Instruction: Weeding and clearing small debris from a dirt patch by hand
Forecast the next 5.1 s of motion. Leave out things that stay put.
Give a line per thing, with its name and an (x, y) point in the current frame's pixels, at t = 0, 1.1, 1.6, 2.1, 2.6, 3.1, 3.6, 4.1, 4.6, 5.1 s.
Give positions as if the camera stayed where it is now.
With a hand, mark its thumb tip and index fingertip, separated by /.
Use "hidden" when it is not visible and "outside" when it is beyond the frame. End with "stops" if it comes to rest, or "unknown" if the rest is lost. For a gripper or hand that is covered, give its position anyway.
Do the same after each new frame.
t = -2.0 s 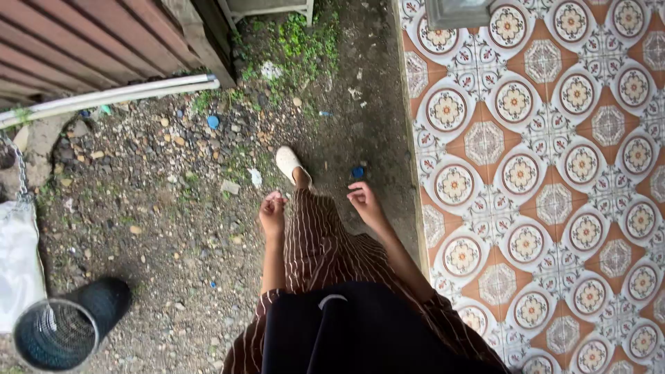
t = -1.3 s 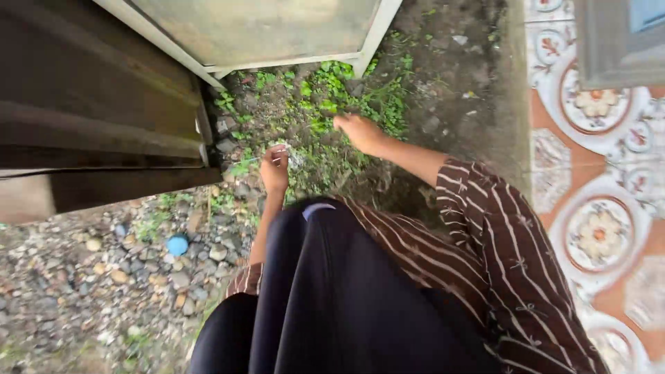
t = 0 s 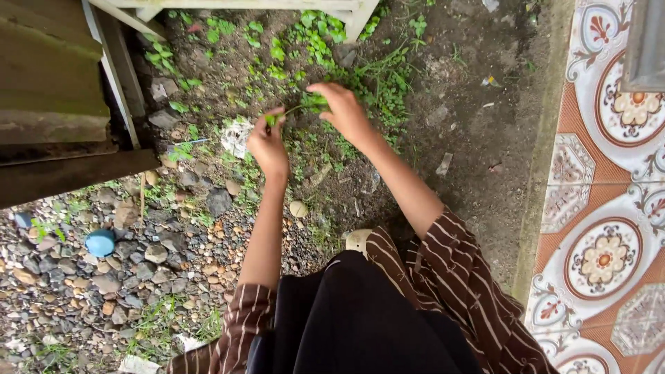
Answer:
left hand: (280, 117)/(283, 110) (263, 137)/(272, 131) (299, 166)/(292, 148) (282, 141)/(281, 133) (291, 175)/(298, 174) (296, 172)/(286, 156) (289, 157)/(285, 145) (328, 170)/(334, 167) (323, 158)/(318, 145) (319, 159)/(324, 157)
right hand: (320, 113)/(307, 87) (302, 153)/(290, 137) (300, 120)/(291, 110) (309, 158)/(292, 144) (301, 148)/(290, 130) (307, 160)/(301, 148) (314, 155)/(320, 153) (335, 136)/(334, 118) (339, 148)/(333, 146) (331, 122)/(334, 99)

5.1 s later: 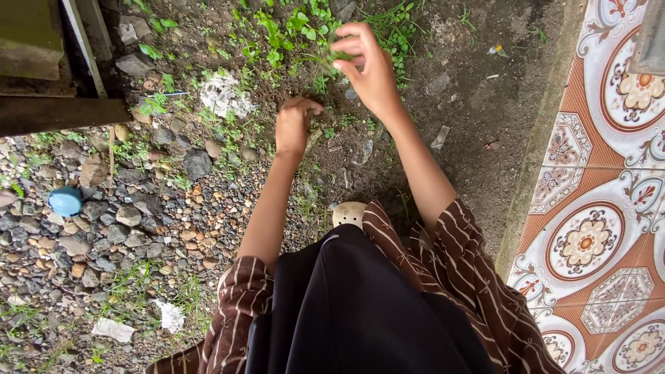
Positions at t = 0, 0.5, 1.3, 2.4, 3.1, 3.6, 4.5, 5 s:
left hand: (315, 109)/(321, 107) (337, 96)/(331, 72) (296, 76)/(262, 51) (287, 88)/(276, 60) (332, 113)/(322, 91) (327, 124)/(332, 126) (320, 81)/(333, 58) (320, 82)/(328, 77)
right hand: (333, 62)/(339, 33) (340, 57)/(336, 57) (333, 77)/(317, 60) (351, 85)/(353, 47) (353, 46)/(358, 1) (380, 71)/(371, 77) (360, 49)/(360, 43) (378, 28)/outside

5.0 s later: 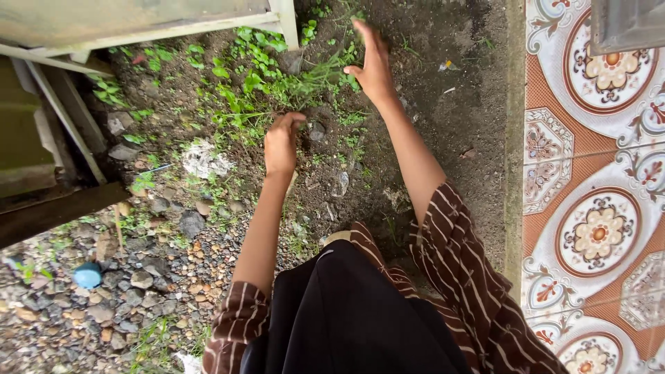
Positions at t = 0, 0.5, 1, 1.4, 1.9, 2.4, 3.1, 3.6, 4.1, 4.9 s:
left hand: (296, 123)/(303, 117) (144, 209)/(152, 205) (176, 184)/(167, 161) (154, 178)/(163, 160) (162, 203)/(143, 181) (212, 218)/(188, 195) (160, 206)/(138, 189) (184, 260)/(168, 236) (174, 248)/(173, 240) (156, 264)/(167, 255)
right hand: (341, 66)/(354, 19) (284, 103)/(275, 93) (262, 152)/(240, 149) (242, 178)/(231, 173) (200, 222)/(200, 225) (211, 212)/(205, 215) (184, 186)/(147, 166) (192, 233)/(169, 234) (188, 232)/(166, 232) (192, 223)/(169, 221)

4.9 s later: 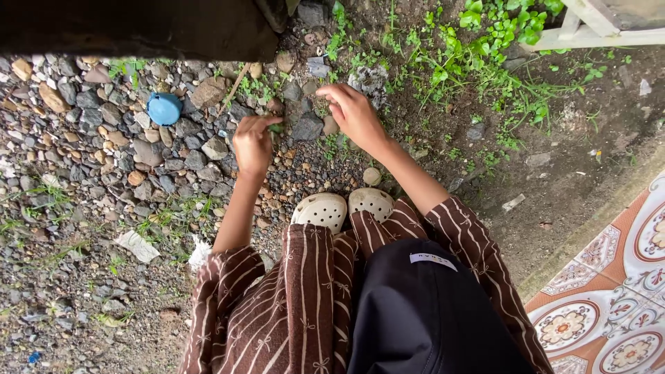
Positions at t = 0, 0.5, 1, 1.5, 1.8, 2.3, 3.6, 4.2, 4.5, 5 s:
left hand: (261, 122)/(278, 120) (249, 108)/(259, 101) (241, 107)/(256, 98) (272, 101)/(268, 94) (370, 108)/(395, 66) (358, 134)/(357, 133) (373, 91)/(381, 92) (398, 86)/(404, 90) (384, 124)/(387, 120) (365, 55)/(363, 6)
right hand: (333, 107)/(318, 90) (303, 102)/(283, 93) (288, 93)/(256, 84) (313, 94)/(306, 86) (405, 96)/(403, 58) (396, 151)/(383, 134) (376, 136)/(379, 128) (413, 105)/(413, 97) (420, 90)/(429, 72) (374, 73)/(378, 32)

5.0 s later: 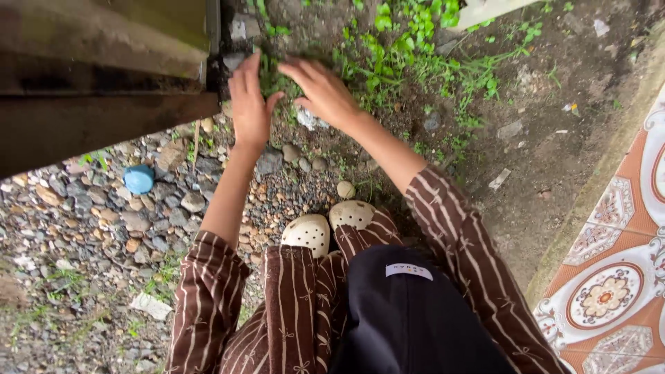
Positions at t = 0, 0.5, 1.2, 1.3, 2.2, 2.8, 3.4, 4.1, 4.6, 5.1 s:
left hand: (282, 87)/(256, 50) (286, 118)/(310, 110) (265, 29)/outside (234, 27)/outside (259, 54)/(279, 52) (282, 76)/(290, 80) (253, 1)/outside (307, 80)/(309, 63) (309, 97)/(304, 67) (287, 27)/(292, 16)
right hand: (294, 100)/(278, 66) (328, 73)/(308, 59) (307, 44)/(292, 31) (310, 45)/(297, 30) (313, 9)/outside (301, 21)/(291, 3) (316, 56)/(313, 24) outside/(324, 16) outside/(324, 5) (350, 26)/(345, 17)

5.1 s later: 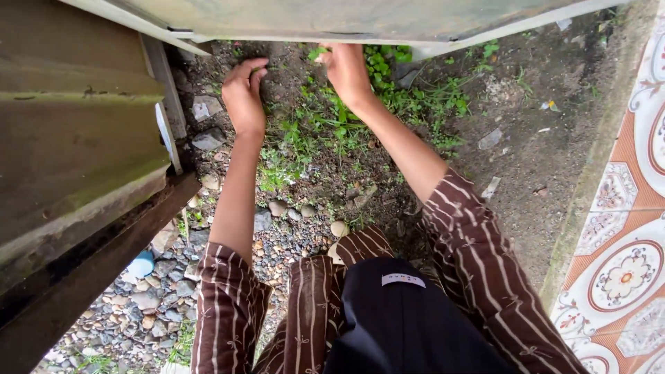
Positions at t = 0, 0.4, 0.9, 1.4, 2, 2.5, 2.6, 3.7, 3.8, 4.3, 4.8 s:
crumpled white paper wad: hidden hidden hidden hidden hidden hidden hidden hidden hidden (280, 124) (294, 119)
bunch of green weeds: (296, 145) (296, 145) (296, 145) (296, 145) (296, 145) (330, 99) (329, 97) (275, 113) (272, 112) (254, 96) (283, 101)
left hand: (262, 70)/(265, 59) (327, 110)/(329, 97) (330, 81)/(328, 47) (306, 88)/(331, 81) (322, 83)/(320, 68) (328, 112)/(348, 105) (318, 112)/(348, 103) (285, 148)/(290, 139) (284, 141)/(289, 135) (279, 164)/(242, 104) (279, 118)/(278, 113)
right hand: (323, 57)/(317, 48) (347, 64)/(362, 48) (381, 60)/(358, 58) (343, 40)/(372, 49) (342, 68)/(331, 71) (394, 44)/(378, 24) (395, 43)/(376, 20) (308, 135)/(292, 128) (308, 130)/(290, 126) (294, 148)/(278, 90) (285, 113)/(283, 99)

